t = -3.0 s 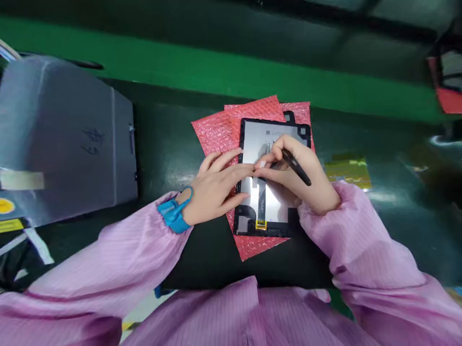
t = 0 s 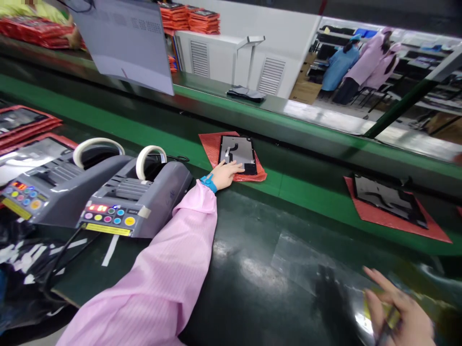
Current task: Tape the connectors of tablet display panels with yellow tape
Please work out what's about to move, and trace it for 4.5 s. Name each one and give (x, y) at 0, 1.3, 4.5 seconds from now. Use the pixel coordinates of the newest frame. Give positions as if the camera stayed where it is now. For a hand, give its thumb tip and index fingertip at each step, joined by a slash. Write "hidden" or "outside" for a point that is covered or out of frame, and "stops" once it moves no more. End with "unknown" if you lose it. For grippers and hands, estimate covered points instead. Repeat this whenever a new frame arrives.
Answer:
black tweezers: (388, 325) (302, 209) hidden
tablet display panel on pink bubble wrap: (238, 154) (253, 187) outside
left hand: (231, 175)/(243, 170) (221, 202)/(238, 200) unknown
right hand: (360, 294)/(368, 300) (274, 203)/(294, 207) unknown

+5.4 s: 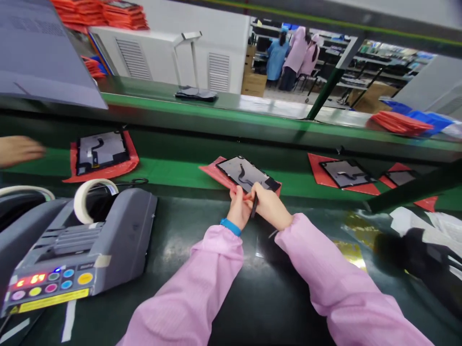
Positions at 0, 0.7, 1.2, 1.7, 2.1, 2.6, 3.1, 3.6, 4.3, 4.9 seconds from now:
black tweezers: (254, 205) (294, 247) (307, 260) (347, 255) (344, 256) (314, 283) (300, 291) (297, 290) (304, 288) (284, 308)
tablet display panel on pink bubble wrap: (247, 177) (260, 242) (262, 232) stops
small yellow tape piece: hidden hidden hidden hidden (316, 246) (275, 268) (264, 275) stops
right hand: (252, 197)/(255, 193) (277, 245)/(290, 240) (299, 257)/(308, 255) (326, 245)/(335, 246) (322, 244)/(330, 249) (291, 271)/(299, 278) (276, 278)/(286, 285) (273, 279)/(282, 284) (276, 277)/(286, 280) (270, 307)/(270, 302)

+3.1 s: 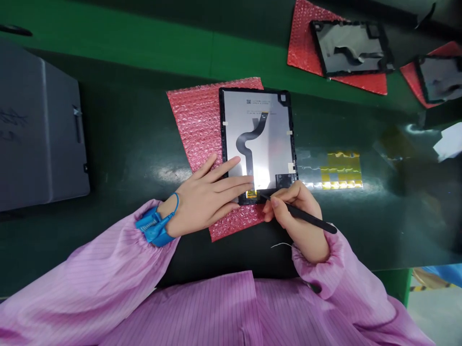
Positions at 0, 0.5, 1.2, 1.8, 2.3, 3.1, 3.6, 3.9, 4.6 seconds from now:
black tweezers: (302, 214) (297, 213) (305, 210) (274, 227) (305, 225) (263, 135) (297, 75) (277, 54) (277, 125)
tablet display panel on pink bubble wrap: (258, 144) (258, 144) (258, 144) (258, 144) (258, 144) (258, 144) (258, 144) (251, 145) outside
tablet display panel on pink bubble wrap: (352, 47) (352, 47) (352, 47) (352, 47) (352, 47) (352, 47) (258, 15) (245, 16) outside
white tape strip: hidden hidden hidden outside (233, 227) (235, 149) (235, 145) (230, 141) (217, 91)
left hand: (238, 205)/(250, 187) (237, 200)/(250, 181) (238, 210)/(253, 193) outside/(33, 253) (245, 256)/(256, 254) (244, 211)/(251, 199) (244, 222)/(261, 193) (245, 205)/(260, 182) (152, 59)/(213, 73)
right hand: (269, 200)/(282, 207) (265, 201)/(277, 207) (269, 199)/(281, 201) (257, 226)/(258, 222) (232, 240)/(284, 219) (225, 147)/(259, 130) (290, 80)/(292, 64) (281, 51)/(274, 40) (277, 65)/(271, 36)

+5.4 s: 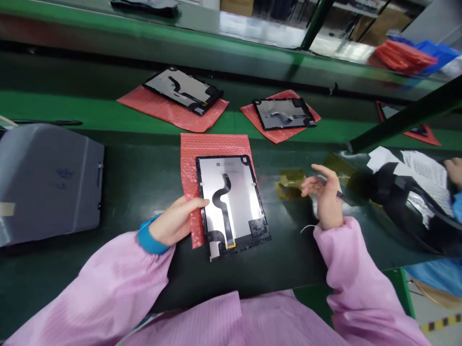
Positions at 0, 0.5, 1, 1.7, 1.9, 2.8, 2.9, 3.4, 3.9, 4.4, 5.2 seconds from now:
black tweezers: (328, 188) (313, 193) (292, 225) (270, 251) (270, 252) (261, 273) (262, 272) (275, 258) (244, 198) (239, 168) (227, 92)
tablet display panel on pink bubble wrap: (284, 112) (284, 112) (284, 112) (284, 112) (284, 112) (284, 112) (284, 112) (284, 112) (284, 112) (284, 112) (181, 103)
white tape strip: hidden hidden hidden hidden hidden (14, 271) outside (121, 261) (217, 205) (215, 202) (212, 201)
small yellow tape piece: hidden hidden (257, 219) (237, 244) (237, 244) (236, 246) (236, 246) (236, 246) (236, 246) (236, 246) hidden
left hand: (218, 210)/(213, 193) (214, 251)/(227, 224) (214, 250)/(232, 234) (212, 251)/(232, 246) (211, 252)/(235, 247) (99, 260)/(144, 239) (10, 286)/(86, 263) (128, 275)/(138, 268) (209, 245)/(221, 239) (217, 237)/(221, 220) (237, 266)/(247, 231)
right hand: (327, 178)/(310, 172) (298, 181)/(307, 187) (280, 214)/(288, 223) (250, 244)/(260, 252) (251, 247)/(259, 253) (244, 266)/(244, 265) (246, 265)/(243, 266) (244, 262)/(253, 258) (217, 212)/(237, 197) (223, 171)/(239, 162) (216, 102)/(222, 97)

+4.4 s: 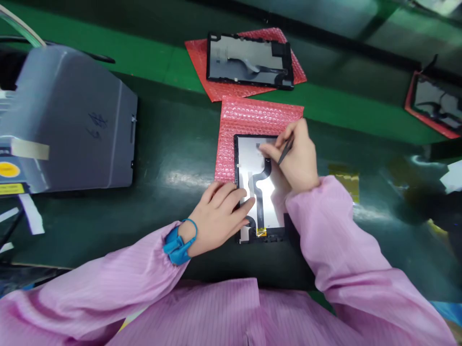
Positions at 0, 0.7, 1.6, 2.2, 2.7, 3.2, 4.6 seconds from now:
black tweezers: (286, 149) (287, 45) (314, 124) (338, 197) (380, 200) (383, 201) (298, 236)
tablet display panel on pink bubble wrap: (265, 187) (263, 185) (237, 68) (214, 12) stops
tablet display panel on pink bubble wrap: (250, 62) (226, 53) (353, 115) (299, 140) (263, 171) stops
white tape strip: (250, 183) (246, 181) (247, 109) outside outside outside hidden
small yellow tape piece: (261, 232) hidden (241, 99) (221, 42) (221, 42) (221, 42) hidden
small yellow tape piece: hidden hidden hidden hidden hidden (349, 182) (259, 211)
left hand: (249, 221)/(254, 204) (261, 252)/(278, 221) (238, 113)/(239, 84) (295, 138)/(280, 133) (247, 184)/(225, 132) (244, 222)/(257, 194) (243, 225)/(257, 212)
right hand: (264, 149)/(287, 142) (268, 57)/(278, 51) (380, 143)/(375, 150) (331, 180)/(333, 185) (365, 186)/(366, 190) (368, 183)/(367, 192) (272, 223)/(278, 228)

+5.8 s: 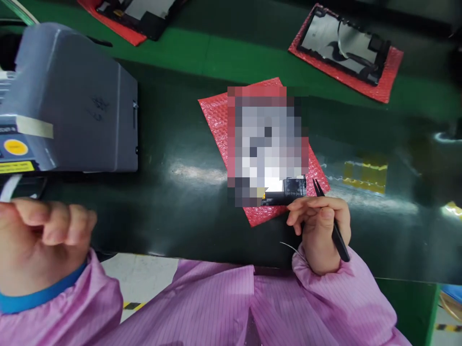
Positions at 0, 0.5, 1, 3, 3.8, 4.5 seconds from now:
black tweezers: (331, 221) (311, 181) (284, 148) (272, 144) (409, 174) (309, 215)
tablet display panel on pink bubble wrap: (344, 45) (344, 45) (344, 45) (271, 70) (257, 148) (257, 148)
white tape strip: hidden (248, 190) (246, 147) outside stops
small yellow tape piece: hidden hidden hidden hidden (370, 160) (265, 192)
right hand: (324, 209)/(310, 210) (260, 185)/(295, 180) (247, 155)/(273, 147) (268, 114)/(269, 114) (391, 157)/(385, 168) (285, 202)/(289, 208)

